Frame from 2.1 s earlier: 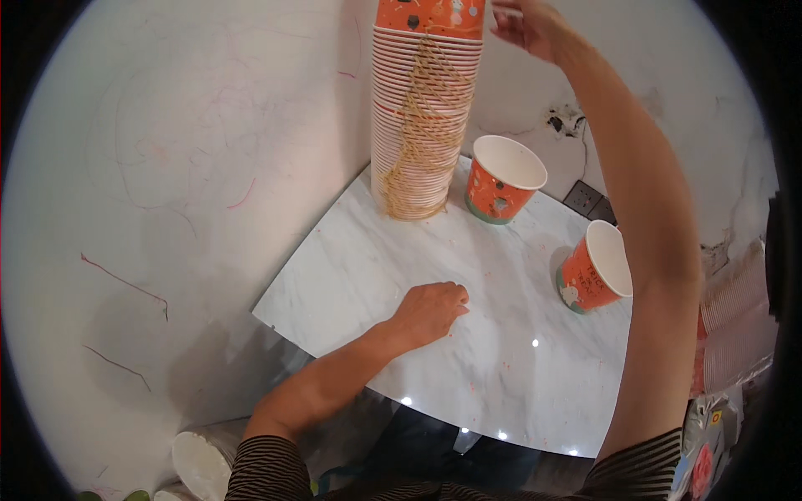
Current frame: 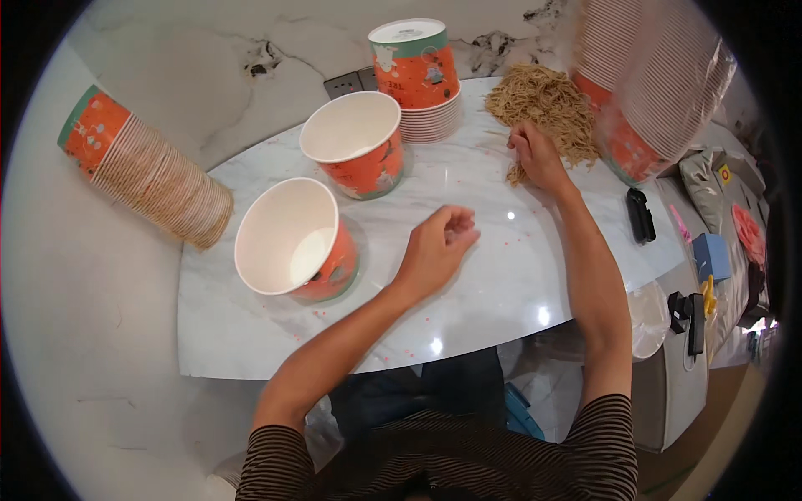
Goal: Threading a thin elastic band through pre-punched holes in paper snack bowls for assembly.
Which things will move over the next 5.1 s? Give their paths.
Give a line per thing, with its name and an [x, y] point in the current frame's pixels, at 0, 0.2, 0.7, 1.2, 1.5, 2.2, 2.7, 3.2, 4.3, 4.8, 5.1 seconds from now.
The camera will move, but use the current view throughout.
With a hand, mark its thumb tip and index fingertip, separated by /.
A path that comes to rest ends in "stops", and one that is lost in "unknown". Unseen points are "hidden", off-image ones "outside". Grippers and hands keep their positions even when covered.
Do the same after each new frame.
orange paper snack bowl: [297, 240] [297, 240] [297, 240] [297, 240] [297, 240] [297, 240] [297, 240] [297, 240] [298, 253] stops
thin tan string: hidden [512, 143] [499, 140] [507, 146] [503, 147] [464, 266] [428, 271] [413, 272] [419, 270] stops
left hand: [474, 233]/[468, 217] [496, 164]/[488, 159] [498, 137]/[502, 143] [486, 137]/[490, 142] [486, 145]/[493, 149] [394, 319]/[400, 318] [365, 303]/[376, 300] [345, 316]/[352, 312] [316, 301]/[308, 270] [321, 305]/[313, 271] [321, 306]/[314, 270]
right hand: [513, 140]/[514, 139] [512, 136]/[510, 133] [509, 143]/[506, 137] [539, 123]/[536, 119] [562, 129]/[565, 114] [543, 142]/[535, 119] [375, 316]/[368, 297] [362, 319]/[363, 320] [355, 296]/[352, 290] stops

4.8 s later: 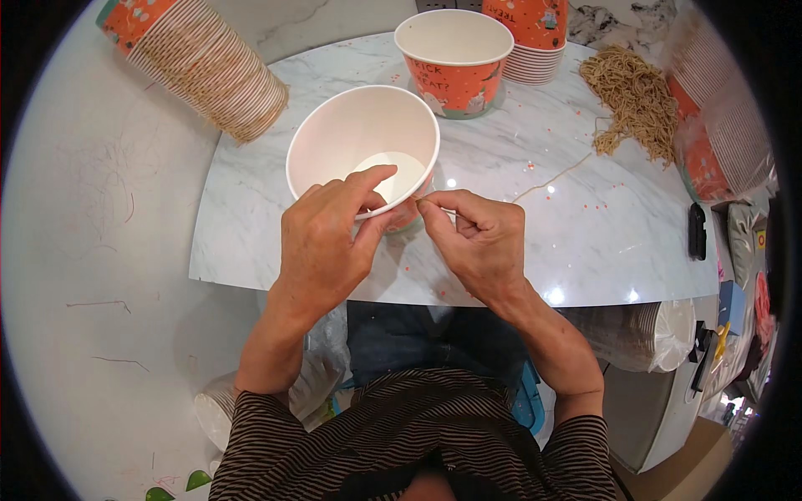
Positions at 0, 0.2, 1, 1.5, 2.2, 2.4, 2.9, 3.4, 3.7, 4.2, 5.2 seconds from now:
thin tan string: [511, 202] [511, 201] [511, 197] [510, 193] [461, 197] [459, 194] [462, 195] [461, 168] [463, 151] [449, 167] [446, 186]
left hand: [386, 215]/[390, 171] [386, 216]/[392, 170] [386, 199]/[406, 170] [401, 192]/[409, 188] [357, 159]/[362, 161] [373, 152]/[378, 153] [404, 163]/[406, 150] [432, 164]/[430, 159] [436, 175]/[426, 177] [434, 163]/[425, 174] [423, 184]/[431, 178]
right hand: [427, 207]/[424, 199] [429, 207]/[426, 200] [426, 208]/[429, 203] [427, 207]/[430, 203] [415, 197]/[412, 165] [405, 186]/[405, 178] [411, 180]/[406, 165] [486, 174]/[483, 134] [498, 164]/[479, 163] [439, 193]/[441, 189] [461, 182]/[444, 190]

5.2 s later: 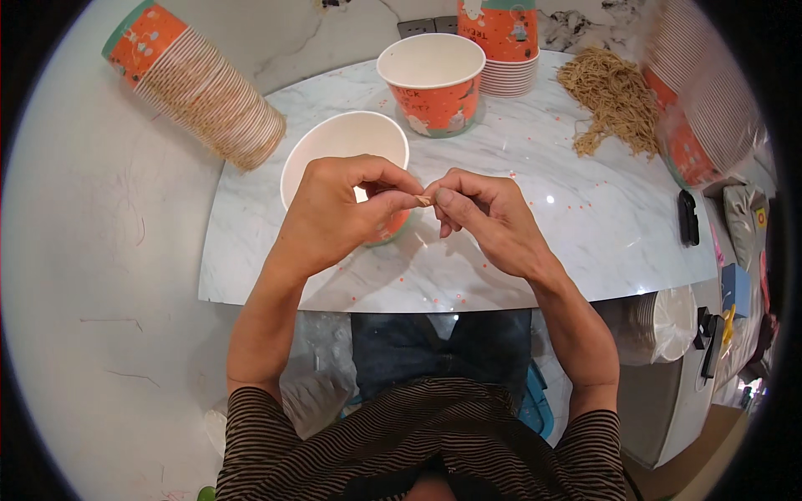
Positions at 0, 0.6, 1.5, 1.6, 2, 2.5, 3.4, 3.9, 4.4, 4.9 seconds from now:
thin tan string: [427, 199] [413, 194] [413, 191] [414, 190] [412, 195] [418, 194] [416, 199] [413, 196] [417, 200] [425, 197]
left hand: [406, 199]/[413, 193] [400, 197]/[400, 192] [400, 191]/[404, 186] [400, 192]/[404, 187] [400, 198]/[404, 190] [403, 202]/[399, 197] [401, 200]/[399, 193] [400, 197]/[398, 193] [407, 191]/[408, 169] [409, 185]/[408, 163]
right hand: [440, 195]/[427, 203] [411, 202]/[411, 204] [414, 201]/[410, 201] [416, 201]/[412, 201] [416, 199]/[410, 202] [431, 190]/[423, 201] [420, 203]/[416, 203] [422, 202]/[420, 199] [419, 201]/[414, 198] [432, 207]/[427, 191]

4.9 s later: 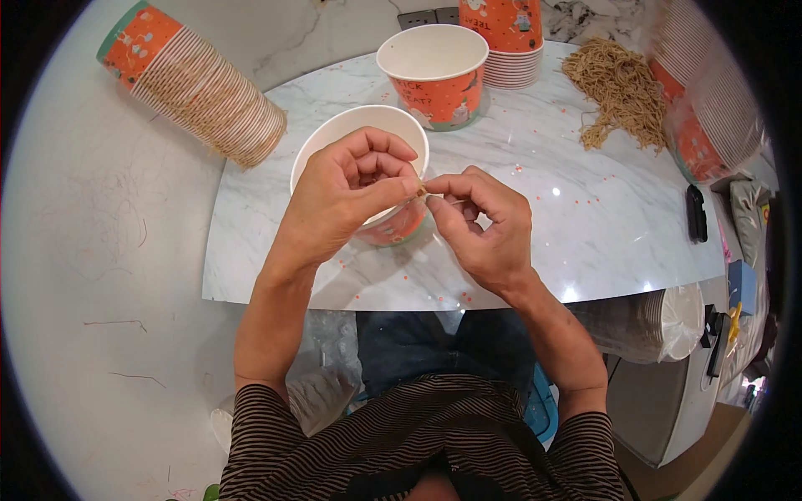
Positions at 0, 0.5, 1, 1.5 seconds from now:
thin tan string: [427, 194] [432, 200] [441, 204] [437, 204]
left hand: [410, 182]/[409, 159] [418, 192]/[415, 171] [423, 192]/[422, 179] [424, 190]/[420, 177]
right hand: [435, 204]/[430, 187] [441, 207]/[440, 196] [461, 177]/[444, 196] [446, 193]/[439, 207]

